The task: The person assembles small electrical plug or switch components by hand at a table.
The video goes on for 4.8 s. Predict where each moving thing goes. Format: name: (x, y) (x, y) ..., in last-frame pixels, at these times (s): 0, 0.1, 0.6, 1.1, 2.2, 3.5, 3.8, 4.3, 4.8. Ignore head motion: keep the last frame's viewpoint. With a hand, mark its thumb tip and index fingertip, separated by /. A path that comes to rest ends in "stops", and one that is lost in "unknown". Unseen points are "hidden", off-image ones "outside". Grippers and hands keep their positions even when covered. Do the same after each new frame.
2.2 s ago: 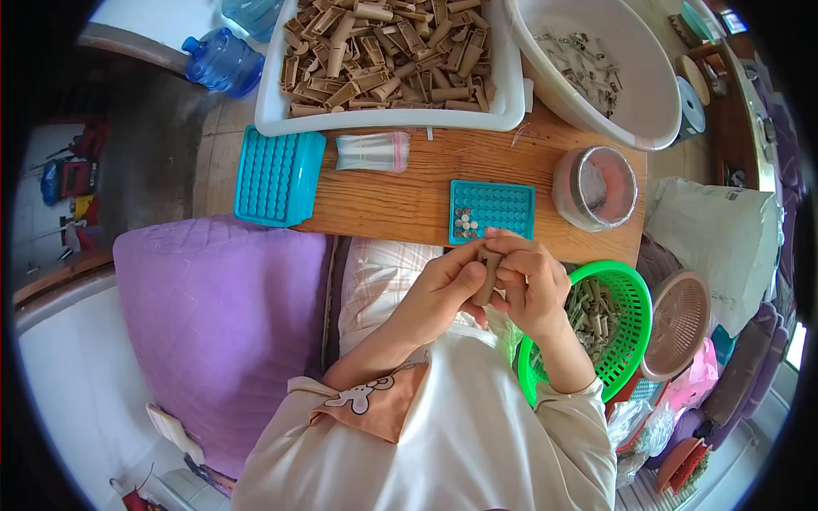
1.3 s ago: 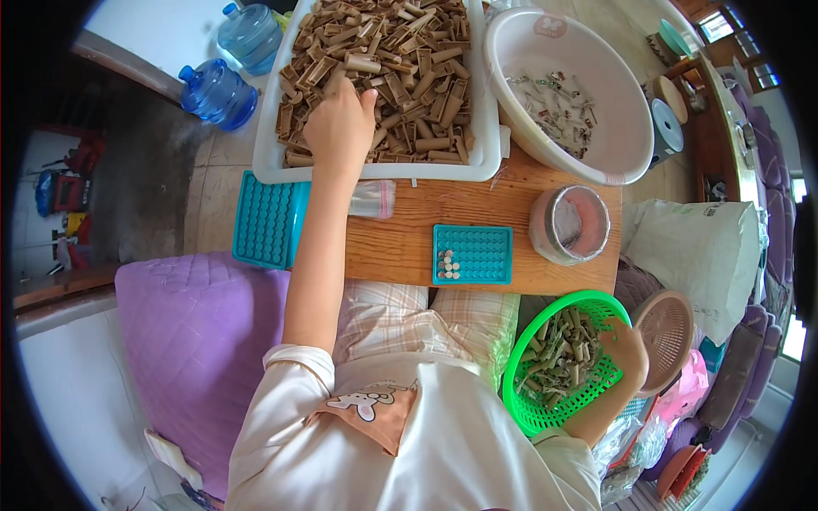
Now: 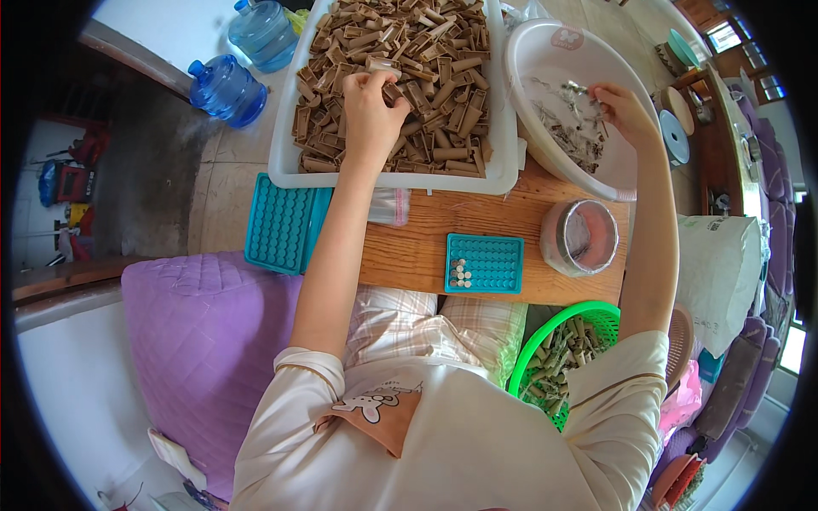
brown plastic housing half: hidden (385, 91) (388, 78) (384, 66) (441, 307) (460, 292) (463, 293) (461, 285) (469, 290)
LED wire bundle with switch: (578, 88) (599, 79) (615, 128) (623, 148) (475, 311) (465, 305) (469, 305) (469, 294) (473, 296)
left hand: (397, 97)/(391, 76) (394, 91)/(388, 74) (385, 83)/(389, 75) (394, 79)/(392, 61) (471, 317)/(463, 299) (460, 303)/(468, 267) (448, 290)/(466, 262) (443, 280)/(460, 253) (456, 285)/(470, 263)
right hand: (595, 97)/(588, 98) (622, 89)/(612, 85) (624, 137)/(618, 134) (627, 143)/(617, 131) (475, 313)/(490, 298) (466, 318)/(469, 303) (476, 313)/(485, 300) (475, 314)/(495, 278) (486, 316)/(494, 279)

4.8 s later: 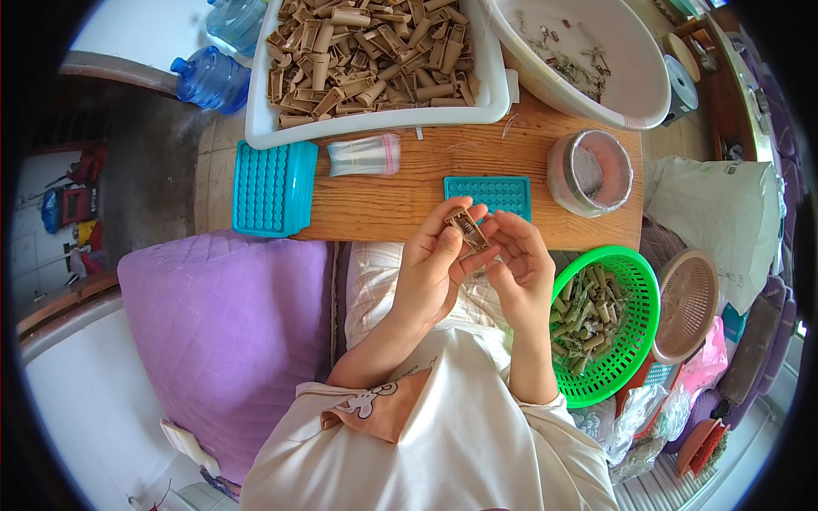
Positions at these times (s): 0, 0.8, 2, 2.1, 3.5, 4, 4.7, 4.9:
brown plastic housing half: (468, 231) (451, 248) (440, 264) (436, 263) (434, 262) (431, 259) (457, 277) (451, 281)
left hand: (452, 226)/(467, 201) (451, 254)/(456, 227) (438, 255)/(446, 238) (437, 256)/(446, 239) (436, 253)/(446, 237) (431, 250)/(443, 237) (457, 287)/(462, 266) (450, 292)/(458, 270)
right hand: (492, 261)/(497, 218) (458, 259)/(456, 225) (459, 252)/(454, 240) (460, 248)/(456, 236) (454, 256)/(448, 245) (464, 216)/(464, 207) (461, 284)/(456, 257) (457, 290)/(438, 255)

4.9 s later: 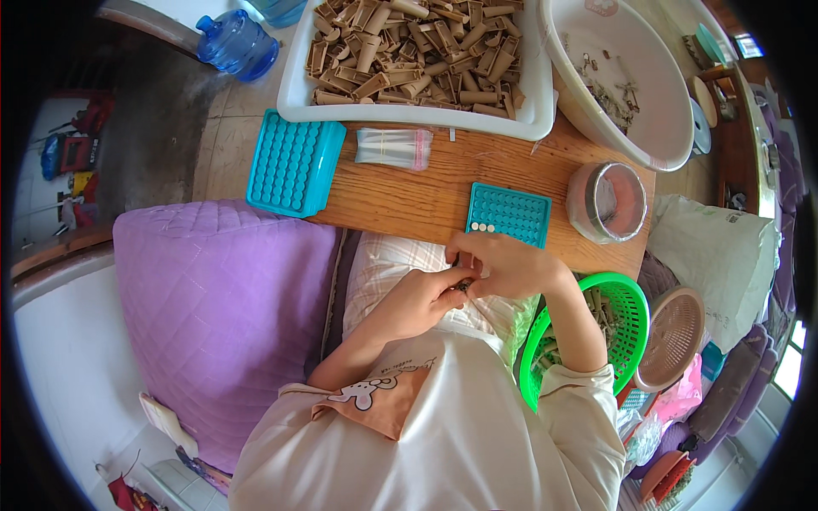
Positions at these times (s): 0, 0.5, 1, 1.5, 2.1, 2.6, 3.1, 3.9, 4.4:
brown plastic housing half: (463, 286) (453, 254) (440, 230) (461, 233) (472, 237) (484, 240) (492, 249) (462, 240) (468, 233)
LED wire bundle with switch: hidden (463, 264) (449, 223) (475, 208) (483, 203) (495, 203) (498, 207) hidden hidden
brown plastic cover half: hidden hidden (502, 111) (515, 207) (493, 254) (513, 250) (505, 250) (467, 239) (473, 233)
left hand: (461, 297)/(471, 276) (452, 253)/(463, 229) (429, 223)/(439, 200) (448, 233)/(457, 200) (479, 258)/(480, 216) (484, 257)/(485, 215) (494, 264)/(500, 227) (465, 248)/(475, 224) (454, 228)/(475, 210)
right hand: (469, 296)/(454, 259) (441, 41)/(455, 28) (517, 120)/(523, 108) (523, 227)/(533, 201) (495, 260)/(507, 245) (492, 264)/(508, 242) (496, 266)/(508, 243) (499, 256)/(504, 232) (595, 187)/(598, 187)

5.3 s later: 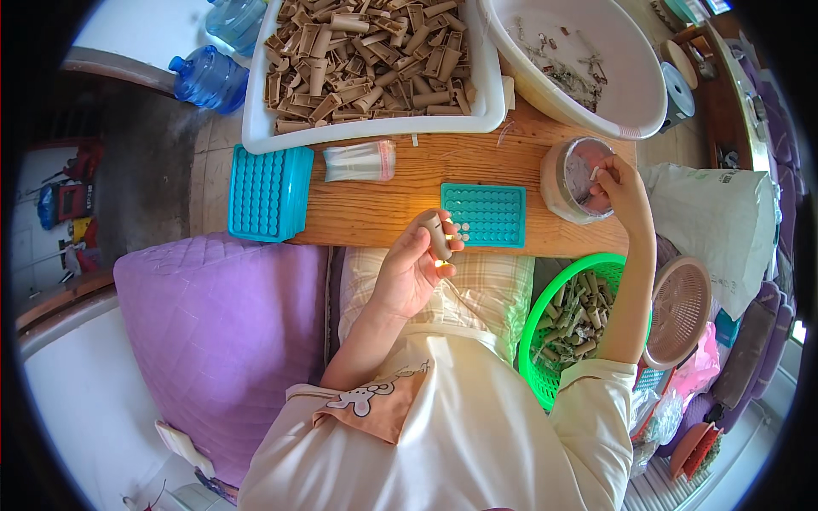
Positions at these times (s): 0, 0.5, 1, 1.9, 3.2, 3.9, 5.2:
brown plastic housing half: (436, 238) (471, 261) (469, 263) (460, 259) hidden hidden hidden
brown plastic cover half: (440, 236) (474, 259) (472, 263) (463, 259) hidden hidden hidden
small clear plastic tab: (594, 172) (557, 200) (493, 246) hidden hidden hidden hidden
left hand: (419, 229)/(441, 215) (451, 243)/(479, 238) (448, 247)/(482, 244) (453, 243)/(473, 245) (352, 151)/(348, 137) (350, 74)/(348, 70) (399, 103)/(409, 90)
right hand: (599, 172)/(596, 170) (529, 224)/(527, 217) (507, 246)/(506, 242) (482, 247)/(479, 242) (602, 318)/(604, 313) (573, 61)/(574, 56) (611, 43)/(597, 35)

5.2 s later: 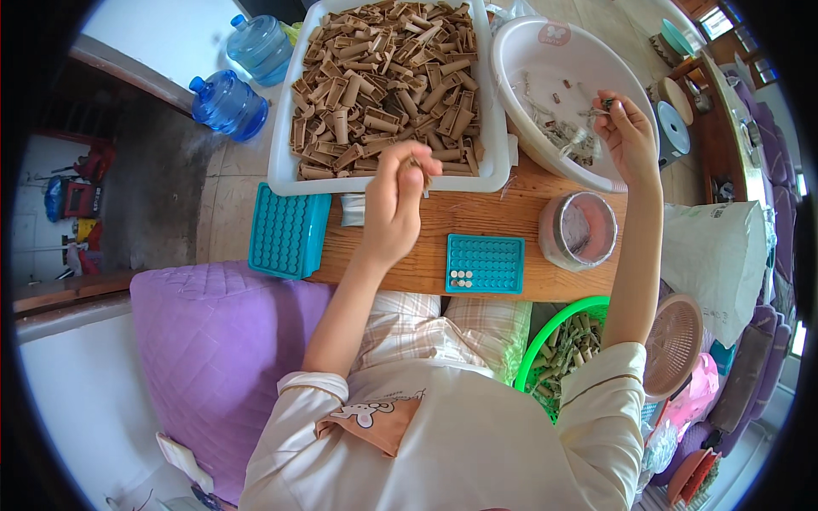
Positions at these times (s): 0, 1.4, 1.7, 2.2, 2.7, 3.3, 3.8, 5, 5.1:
brown plastic housing half: (415, 167) (459, 314) (453, 310) (441, 304) (449, 296) (451, 292) (443, 290) (457, 302) (463, 303)
LED wire bundle with switch: (596, 112) (476, 316) (478, 317) (475, 308) (454, 301) (460, 301) (462, 305) hidden hidden
left hand: (420, 167)/(429, 154) (468, 318)/(473, 301) (468, 318)/(472, 309) (449, 311)/(446, 281) (443, 314)/(442, 270) (445, 299)/(453, 264) (437, 295)/(440, 263) (464, 315)/(467, 287) (471, 316)/(473, 291)
right hand: (610, 101)/(597, 94) (487, 317)/(485, 302) (487, 317)/(485, 298) (477, 316)/(481, 296) (458, 308)/(467, 302) (467, 308)/(472, 302) (469, 310)/(481, 301) (467, 308)/(470, 280) (466, 310)/(468, 285)

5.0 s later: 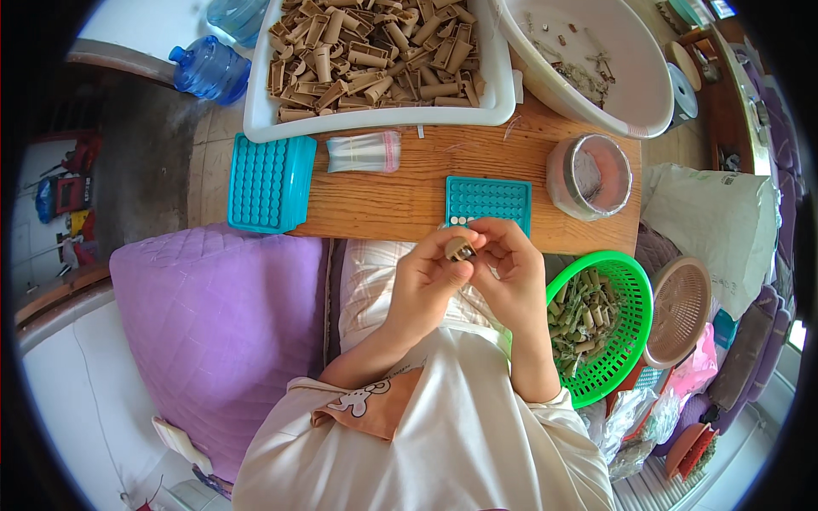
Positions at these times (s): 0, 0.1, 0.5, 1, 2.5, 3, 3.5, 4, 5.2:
brown plastic housing half: (459, 250) (465, 252) (425, 252) (427, 259) (423, 265) (421, 265) (442, 269) (436, 267) (409, 228)
LED wire bundle with switch: hidden hidden (434, 274) hidden hidden hidden hidden (452, 288) (416, 235)
left hand: (467, 265)/(470, 232) (476, 266)/(476, 238) (425, 251)/(434, 232) (428, 258)/(436, 236) (424, 254)/(437, 247) (422, 253)/(436, 249) (446, 275)/(452, 259) (438, 277)/(454, 259) (391, 223)/(402, 197)
right hand: (470, 257)/(473, 225) (468, 260)/(471, 232) (488, 229)/(490, 205) (472, 232)/(471, 219) (460, 243)/(459, 226) (467, 228)/(469, 217) (455, 273)/(455, 259) (399, 75)/(399, 63) (464, 148)/(460, 133)

